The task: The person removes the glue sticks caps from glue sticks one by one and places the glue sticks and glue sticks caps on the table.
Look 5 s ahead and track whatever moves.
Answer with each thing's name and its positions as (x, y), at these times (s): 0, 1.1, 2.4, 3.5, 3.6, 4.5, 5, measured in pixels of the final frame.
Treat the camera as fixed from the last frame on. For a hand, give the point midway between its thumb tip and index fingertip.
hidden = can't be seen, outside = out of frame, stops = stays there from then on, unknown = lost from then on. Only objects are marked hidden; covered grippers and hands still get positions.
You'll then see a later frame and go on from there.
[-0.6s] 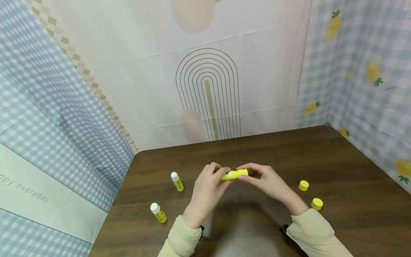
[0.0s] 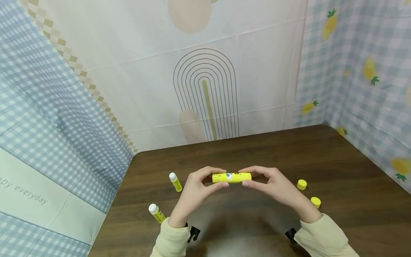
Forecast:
yellow glue stick: (227, 178) (227, 182) (235, 187) (229, 183) (230, 182) (231, 186) (229, 182)
yellow glue stick cap: (246, 177) (247, 183) (246, 187) (239, 183) (240, 182) (242, 186) (239, 182)
right hand: (243, 178) (245, 184) (244, 190) (238, 180) (238, 179) (240, 189) (238, 179)

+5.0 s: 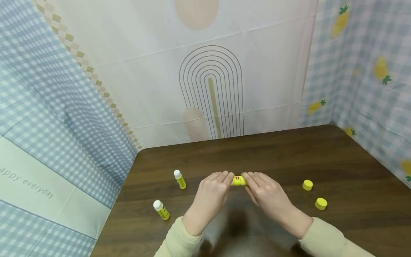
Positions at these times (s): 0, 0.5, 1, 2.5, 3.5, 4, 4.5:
right hand: (243, 178) (246, 188) (246, 187) (247, 193) (247, 171) (243, 176) (243, 180)

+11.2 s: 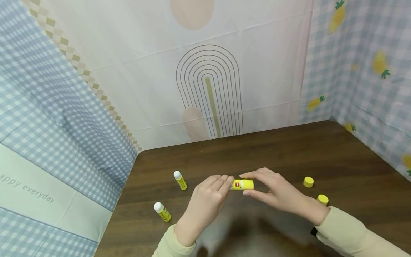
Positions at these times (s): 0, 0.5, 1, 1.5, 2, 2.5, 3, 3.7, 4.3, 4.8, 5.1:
left hand: (232, 182) (233, 182) (235, 188) (236, 194) (231, 181) (234, 187) (235, 193) (232, 186) (231, 186) (229, 184) (228, 184)

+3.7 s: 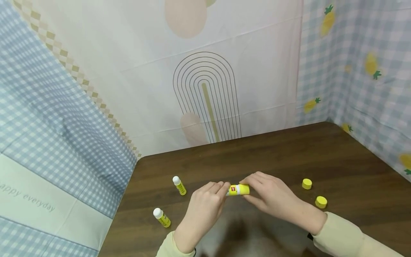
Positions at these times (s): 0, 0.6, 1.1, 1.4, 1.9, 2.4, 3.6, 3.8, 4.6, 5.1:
right hand: (244, 192) (246, 191) (240, 183) (240, 184) (243, 188) stops

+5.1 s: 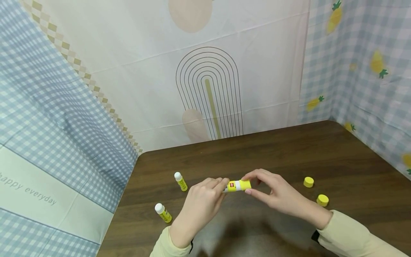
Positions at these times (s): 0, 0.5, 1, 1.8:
yellow glue stick: (229, 186) (229, 188) (228, 188) (206, 188)
yellow glue stick cap: (245, 185) (247, 185) (248, 185) (290, 168)
left hand: (229, 186) (229, 187) (228, 187) (208, 188)
right hand: (246, 187) (250, 189) (250, 188) (290, 171)

